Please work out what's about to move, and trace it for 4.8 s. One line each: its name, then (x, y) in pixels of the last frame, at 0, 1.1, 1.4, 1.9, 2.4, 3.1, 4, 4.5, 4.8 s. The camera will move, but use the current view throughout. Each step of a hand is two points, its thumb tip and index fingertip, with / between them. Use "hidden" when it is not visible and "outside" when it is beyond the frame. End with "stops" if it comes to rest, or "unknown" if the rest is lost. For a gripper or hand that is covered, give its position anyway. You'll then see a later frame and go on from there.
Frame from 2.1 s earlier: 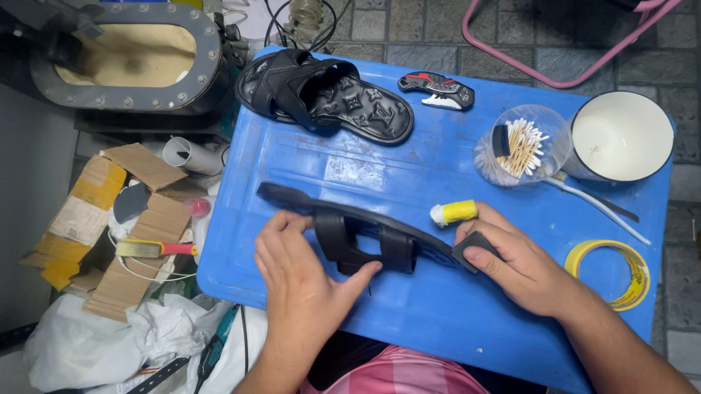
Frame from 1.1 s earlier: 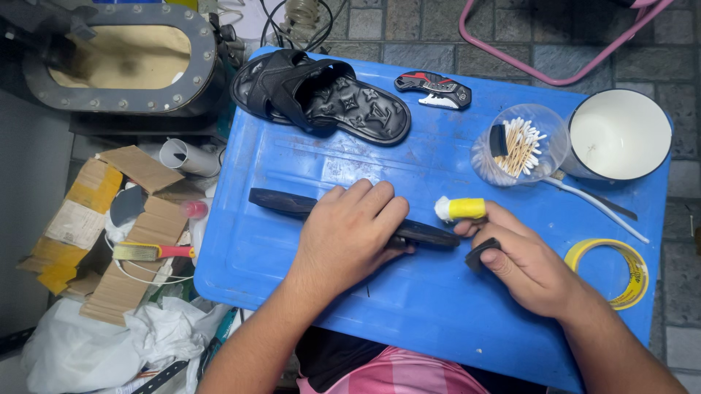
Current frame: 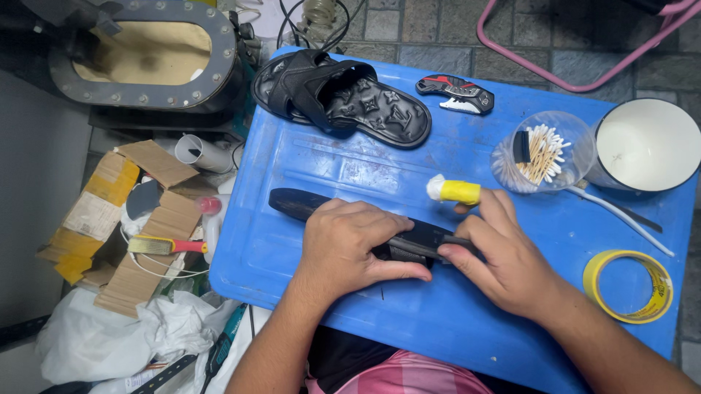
small dark gray sandpaper piece: (453, 245) (433, 250) (460, 246) (427, 251) (429, 244) (482, 246) (454, 242) (481, 246) (515, 259)
right hand: (443, 255)/(455, 244) (428, 256)/(446, 245) (444, 256)/(460, 242) (422, 263)/(446, 246) (422, 261)/(447, 242) (462, 253)/(471, 246) (447, 256)/(459, 242) (469, 257)/(482, 244) (497, 257)/(524, 249)

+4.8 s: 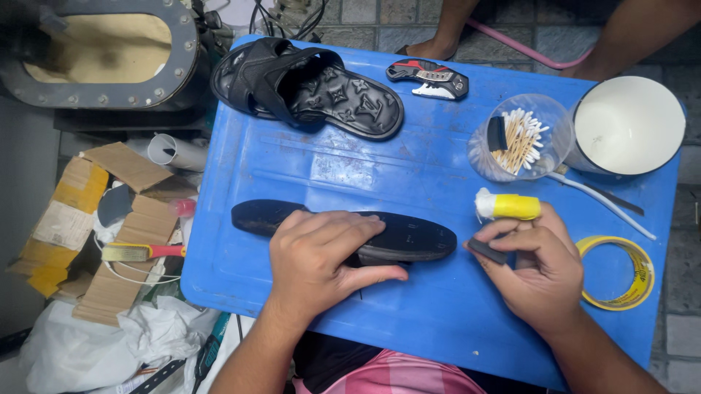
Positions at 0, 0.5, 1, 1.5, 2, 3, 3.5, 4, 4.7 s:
black slide sandal: (345, 230) (349, 227) (345, 232) (350, 251) stops
small dark gray sandpaper piece: (489, 251) (477, 235) (472, 234) (460, 220) (455, 227) (465, 228) (460, 237) (459, 253) (472, 219)
left hand: (404, 274)/(374, 228) (395, 264)/(393, 220) (422, 272)/(414, 219) (432, 268)/(392, 211) (435, 267)/(393, 212) (434, 268)/(394, 211) stops
right hand: (471, 249)/(497, 241) (474, 245)/(471, 228) (471, 235)/(474, 218) (457, 239)/(462, 207) (457, 236)/(458, 215) (451, 236)/(448, 215) (446, 244)/(446, 221) (442, 255)/(440, 234) (453, 236)/(453, 212)

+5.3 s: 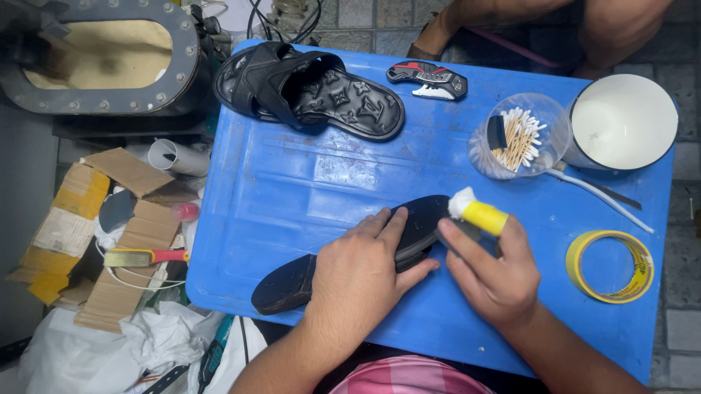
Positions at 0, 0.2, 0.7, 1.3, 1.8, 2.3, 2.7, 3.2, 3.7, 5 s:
black slide sandal: (354, 254) (356, 253) (355, 253) (354, 254) (356, 254) (372, 257) (356, 245) (360, 245) stops
small dark gray sandpaper piece: (460, 231) (469, 223) (470, 230) (468, 241) (485, 228) (484, 218) (467, 204) (470, 207) (470, 206) (464, 222)
left hand: (435, 268)/(398, 208) (435, 268)/(396, 210) (436, 267)/(397, 209) (435, 266)/(397, 210) (438, 267)/(398, 209) (440, 244)/(406, 193) (442, 245)/(400, 190) stops
right hand: (453, 247)/(449, 222) (455, 241)/(453, 218) (451, 247)/(445, 225) (447, 249)/(442, 227) (474, 232)/(475, 215) (480, 227)/(483, 214) (467, 209)/(461, 203) (462, 209)/(457, 205) (456, 210)/(453, 210) (447, 219)/(452, 213)

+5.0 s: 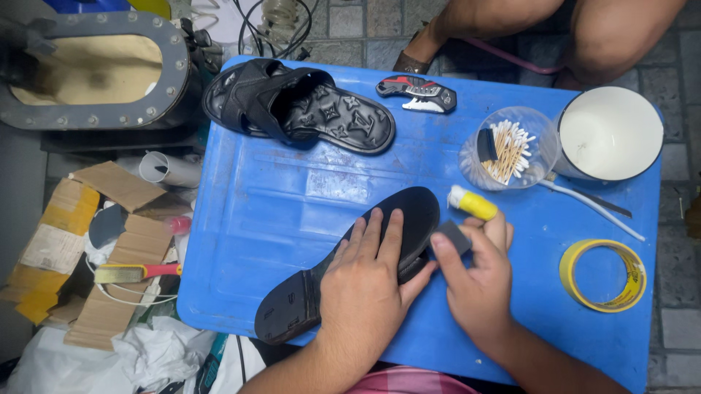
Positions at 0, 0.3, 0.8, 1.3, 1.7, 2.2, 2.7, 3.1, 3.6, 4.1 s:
small dark gray sandpaper piece: (452, 239) (459, 223) (456, 233) (447, 245) (455, 226) (454, 230) (457, 226) (454, 226) (441, 245) (438, 248)
left hand: (434, 266)/(393, 210) (434, 265)/(392, 209) (433, 266)/(393, 208) (430, 265)/(391, 210) (431, 264)/(390, 207) (431, 262)/(392, 206) (413, 267)/(393, 205) (409, 266)/(395, 204) stops
right hand: (436, 236)/(440, 230) (439, 231)/(442, 231) (442, 234)/(448, 230) (432, 240)/(439, 230) (434, 231)/(442, 228) (434, 236)/(442, 235) (434, 232)/(444, 229) (439, 230)/(444, 226) (425, 235)/(439, 221) (423, 243)/(432, 233)

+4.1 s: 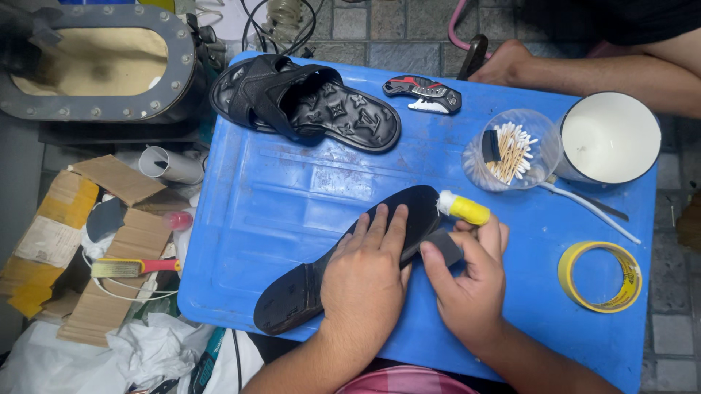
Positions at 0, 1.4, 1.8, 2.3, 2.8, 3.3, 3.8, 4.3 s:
small dark gray sandpaper piece: (441, 247) (463, 226) (459, 233) (460, 226) (463, 221) (491, 224) (491, 216) (490, 229)
left hand: (407, 266)/(399, 203) (412, 265)/(400, 202) (411, 264)/(400, 201) (410, 265)/(401, 201) (410, 261)/(401, 200) (403, 251)/(394, 199) (445, 272)/(399, 205) (441, 265)/(459, 216)
right hand: (427, 241)/(435, 232) (442, 231)/(453, 230) (437, 238)/(452, 228) (440, 231)/(450, 226) (442, 224)/(452, 223) (481, 230)/(497, 214) (504, 220)/(492, 202) (520, 226)/(492, 207)

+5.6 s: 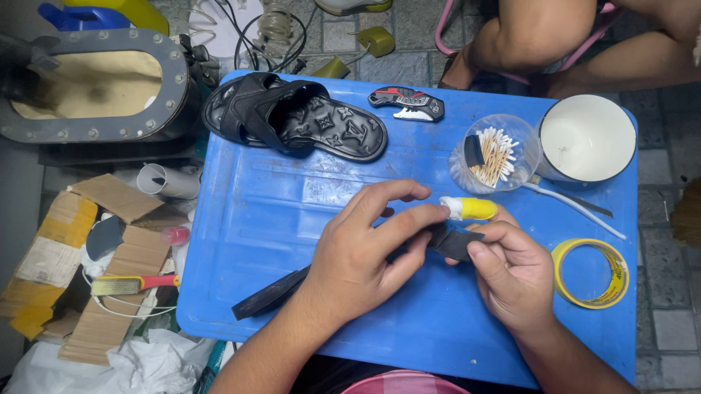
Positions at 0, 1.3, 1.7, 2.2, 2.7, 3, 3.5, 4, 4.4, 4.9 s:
small dark gray sandpaper piece: (458, 242) (469, 227) (446, 234) (449, 248) (448, 238) (438, 251) (435, 251) (434, 248) (445, 236) (447, 233)
left hand: (427, 241)/(438, 213) (410, 255)/(389, 220) (417, 252)/(400, 220) stops
right hand: (477, 250)/(468, 240) (468, 231)/(474, 220) (437, 239)/(442, 218) (438, 255)/(429, 234) (440, 246)/(433, 228) (434, 248)/(428, 232) (430, 249)/(426, 232) (430, 254)/(423, 235) (436, 245)/(432, 229) (438, 243)/(435, 225)

